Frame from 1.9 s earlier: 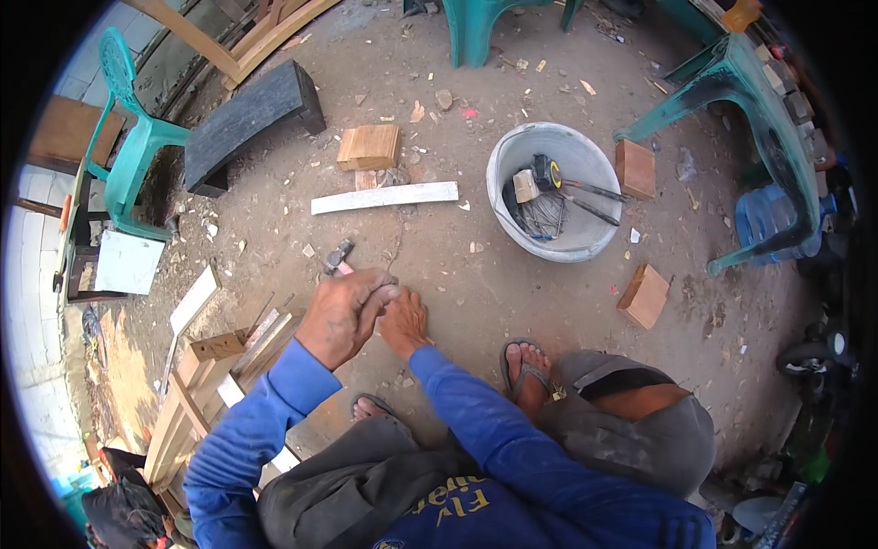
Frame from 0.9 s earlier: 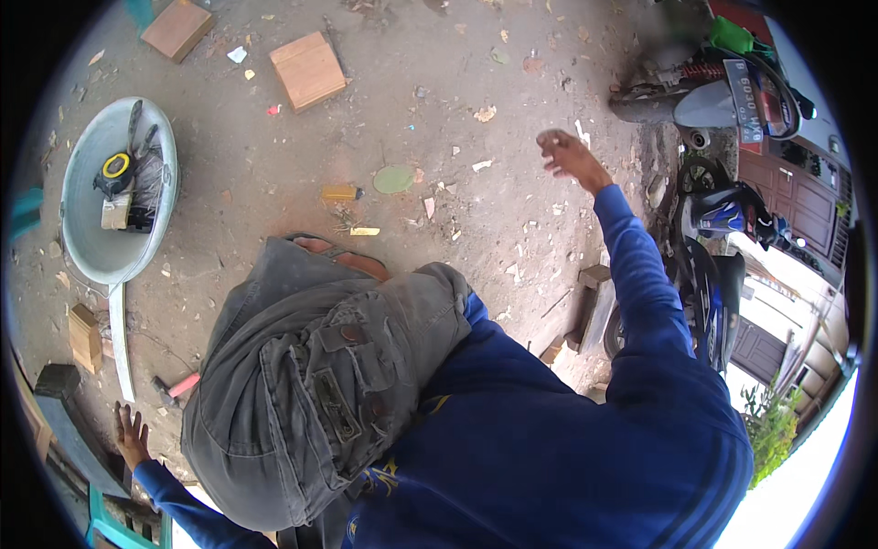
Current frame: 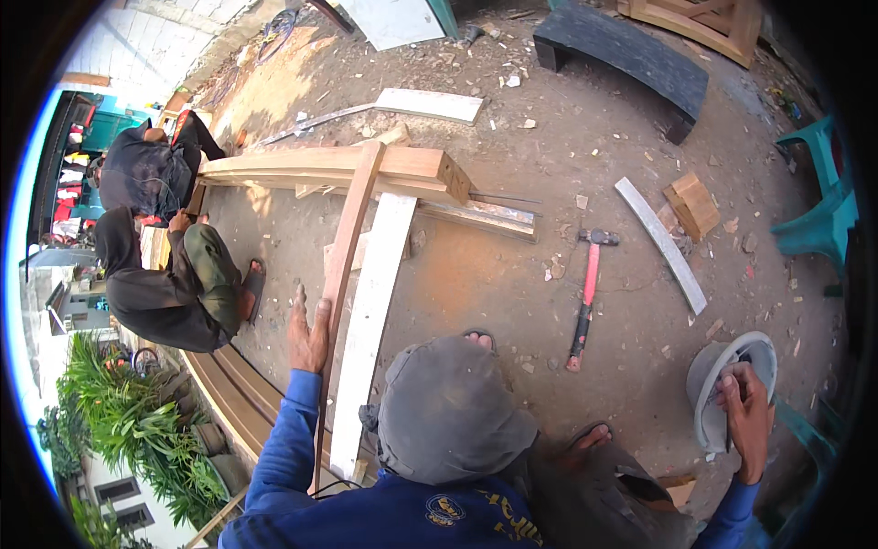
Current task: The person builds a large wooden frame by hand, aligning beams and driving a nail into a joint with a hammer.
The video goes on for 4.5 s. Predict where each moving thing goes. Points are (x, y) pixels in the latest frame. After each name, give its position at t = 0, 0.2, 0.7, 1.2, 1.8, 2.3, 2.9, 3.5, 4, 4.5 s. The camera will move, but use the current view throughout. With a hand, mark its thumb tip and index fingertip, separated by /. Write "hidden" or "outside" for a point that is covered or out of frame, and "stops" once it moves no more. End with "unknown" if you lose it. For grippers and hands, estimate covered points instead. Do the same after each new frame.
left hand: (326, 305)/(295, 287) (355, 312)/(324, 279) (372, 306)/(348, 283) (271, 480)/(241, 473) (385, 507)/(377, 523) (388, 509)/(375, 522) (410, 546)/(409, 544) (395, 520)/(393, 516) outside outside
right hand: (726, 378)/(723, 377) (622, 273)/(633, 242) (507, 213)/(515, 176) (508, 201)/(512, 164) (512, 188)/(497, 149) (336, 306)/(324, 264) (344, 276)/(349, 239) (338, 261)/(342, 222) (340, 242)/(346, 201) unknown

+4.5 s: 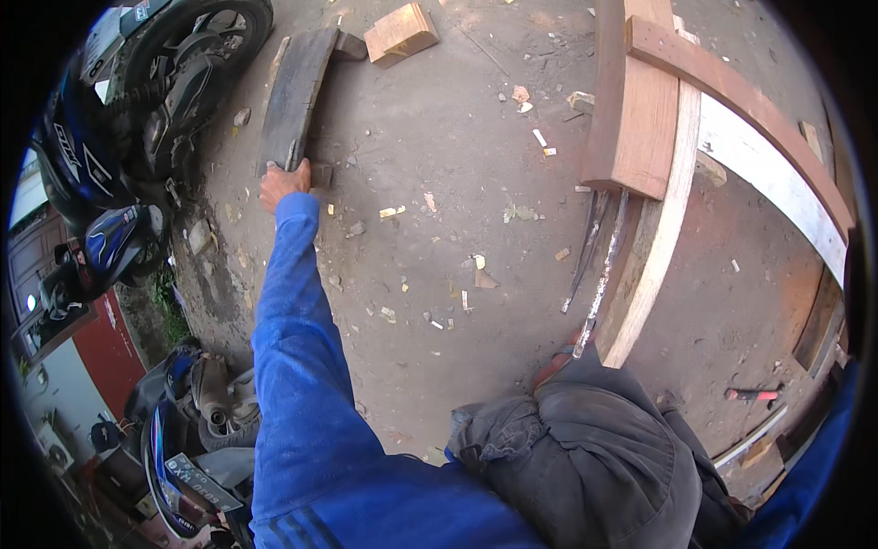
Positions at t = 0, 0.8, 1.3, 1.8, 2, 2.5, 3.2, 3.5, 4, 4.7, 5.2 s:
thin metal rod (long nail): (291, 155) (302, 138) hidden hidden hidden hidden hidden hidden hidden (390, 387) (358, 446)
grey plastic bucket with tools: hidden (671, 509) (671, 509) (671, 509) (671, 509) (672, 518) (672, 512) (693, 517) (712, 517) stops
left hand: (304, 162)/(274, 169) (323, 139)/(289, 144) (474, 29)/(434, 15) (779, 69)/(747, 19) unknown

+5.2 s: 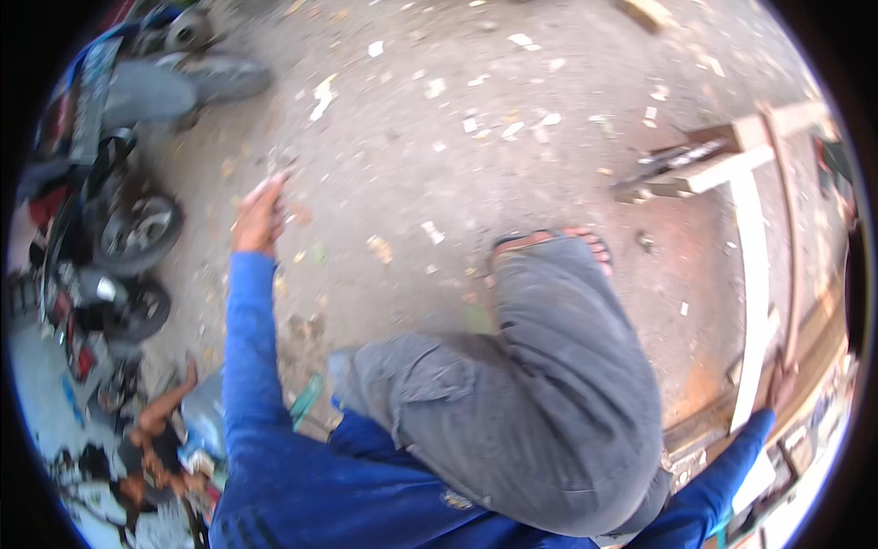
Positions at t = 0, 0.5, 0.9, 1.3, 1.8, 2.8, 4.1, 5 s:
ball-peen hammer with red handle: (625, 442) (625, 442) (625, 442) (625, 442) (614, 443) (580, 461) (572, 452) (564, 439)
thin metal rod (long nail): (281, 172) (412, 60) (642, 119) (828, 299) (822, 339) (812, 378) (789, 387) (800, 363)
left hand: (286, 181)/(297, 177) (430, 88)/(432, 75) (674, 12)/(668, 16) (843, 314)/(832, 292) (807, 448)/(812, 421) (806, 373)/(802, 358) (786, 391)/(785, 371) (796, 368)/(797, 343)
right hand: (778, 344)/(785, 345) (771, 329)/(774, 341) (665, 366)/(690, 367) (622, 414)/(610, 425) (607, 418)/(601, 425) (563, 441)/(557, 457) (558, 436)/(547, 456) (539, 431)/(543, 438)

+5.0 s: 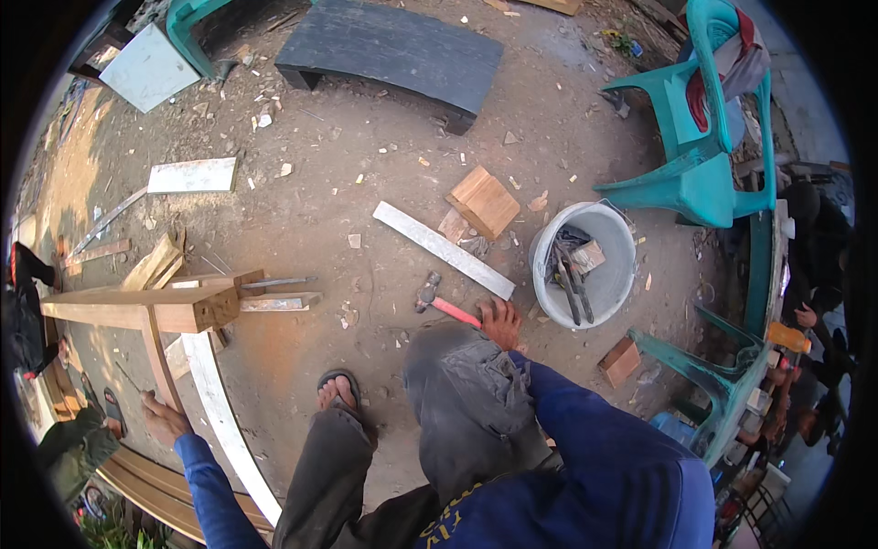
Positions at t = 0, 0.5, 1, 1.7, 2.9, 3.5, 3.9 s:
ball-peen hammer with red handle: (458, 313) (448, 315) (447, 315) (454, 309) (371, 327) (333, 355) (429, 364)
thin metal rod (long nail): (130, 380) (116, 376) (113, 375) (121, 381) (193, 245) (253, 267) (254, 264)
left hand: (142, 395)/(146, 394) (130, 388)/(129, 390) (126, 392)/(128, 394) (134, 398)/(134, 395) (195, 271)/(203, 258) (228, 284)/(232, 267) (227, 283)/(235, 270)
right hand: (481, 314)/(482, 301) (462, 325)/(467, 302) (458, 320)/(462, 304) (462, 322)/(476, 314) (361, 334)/(373, 336) (335, 362)/(321, 370) (418, 354)/(392, 368)

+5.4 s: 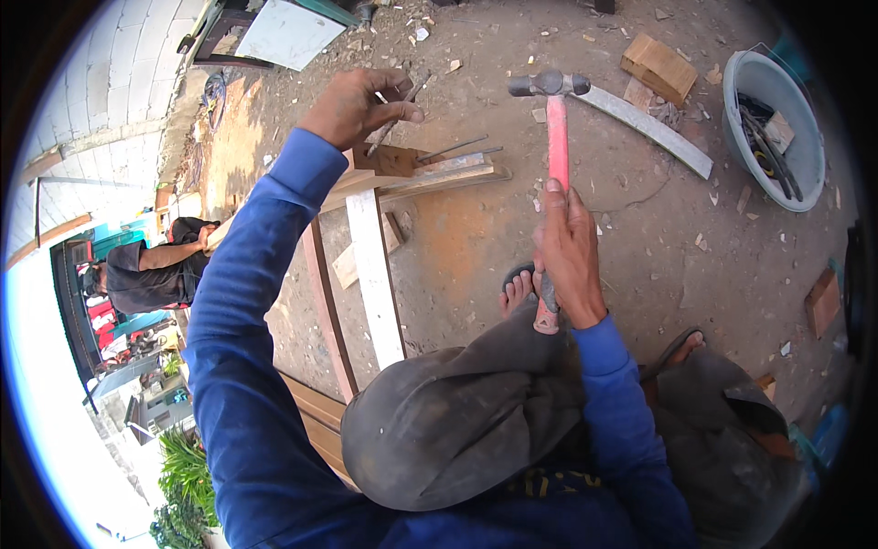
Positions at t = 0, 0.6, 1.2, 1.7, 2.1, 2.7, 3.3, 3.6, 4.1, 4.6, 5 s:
ball-peen hammer with red handle: (558, 172) (564, 173) (526, 188) (597, 169) (561, 171) (543, 178) (519, 173) (584, 155) (565, 166) (549, 143) (564, 112)
thin metal rod (long nail): (402, 106) (434, 113) (440, 119) (499, 233) (393, 98) (427, 102) (416, 103) (430, 97) (438, 146) (397, 96) (384, 111)
left hand: (417, 114)/(401, 105) (422, 126)/(415, 117) (424, 133)/(416, 127) (488, 233)/(486, 225) (415, 108)/(395, 89) (432, 119)/(421, 102) (421, 122)/(409, 108) (428, 120)/(415, 106) (429, 150)/(427, 132) (405, 108)/(399, 105) (398, 116)/(394, 111)
right hand: (552, 185)/(542, 212) (560, 188)/(543, 220) (550, 201)/(532, 220) (592, 175)/(568, 201) (556, 182)/(542, 204) (535, 194)/(525, 216) (535, 183)/(529, 206) (549, 178)/(538, 197) (558, 174)/(550, 197) (539, 172)/(529, 200) (537, 159)/(536, 179)

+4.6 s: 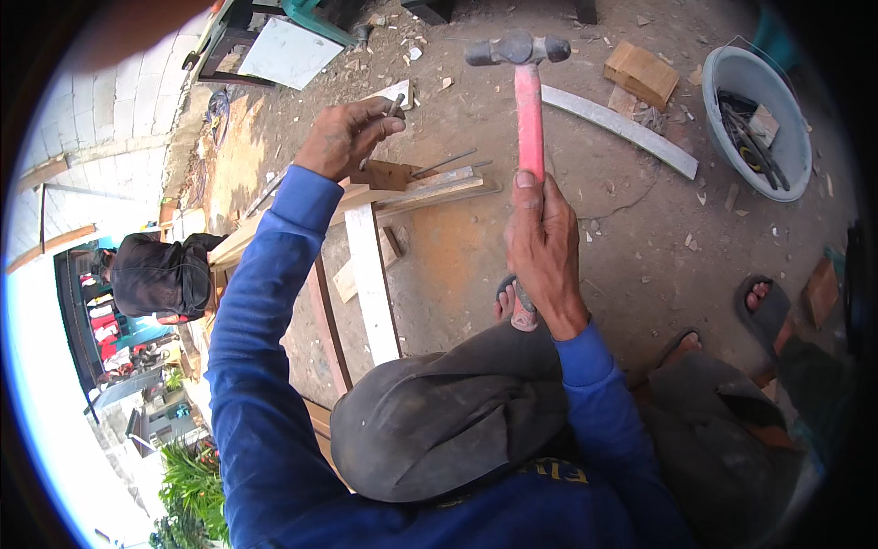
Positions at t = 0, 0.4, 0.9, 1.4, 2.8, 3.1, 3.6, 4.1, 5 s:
ball-peen hammer with red handle: (531, 151) (539, 120) (558, 143) (537, 157) (599, 145) (601, 148) (544, 154) (621, 141) (529, 157)
thin metal rod (long nail): (391, 113) (379, 127) (451, 160) (394, 109) (470, 222) (435, 134) (403, 113) (413, 127) (369, 114)
left hand: (398, 124)/(393, 121) (392, 131)/(389, 126) (443, 180)/(444, 167) (397, 123)/(395, 112) (469, 222)/(467, 212) (430, 152)/(433, 137) (404, 126)/(403, 115) (413, 139)/(413, 130) (375, 115)/(374, 108)
right hand: (521, 178)/(515, 206) (515, 164)/(517, 185) (548, 158)/(545, 181) (533, 168)/(527, 195) (592, 153)/(570, 180) (589, 155)/(563, 184) (539, 168)/(525, 196) (598, 152)/(563, 177) (528, 165)/(515, 196)

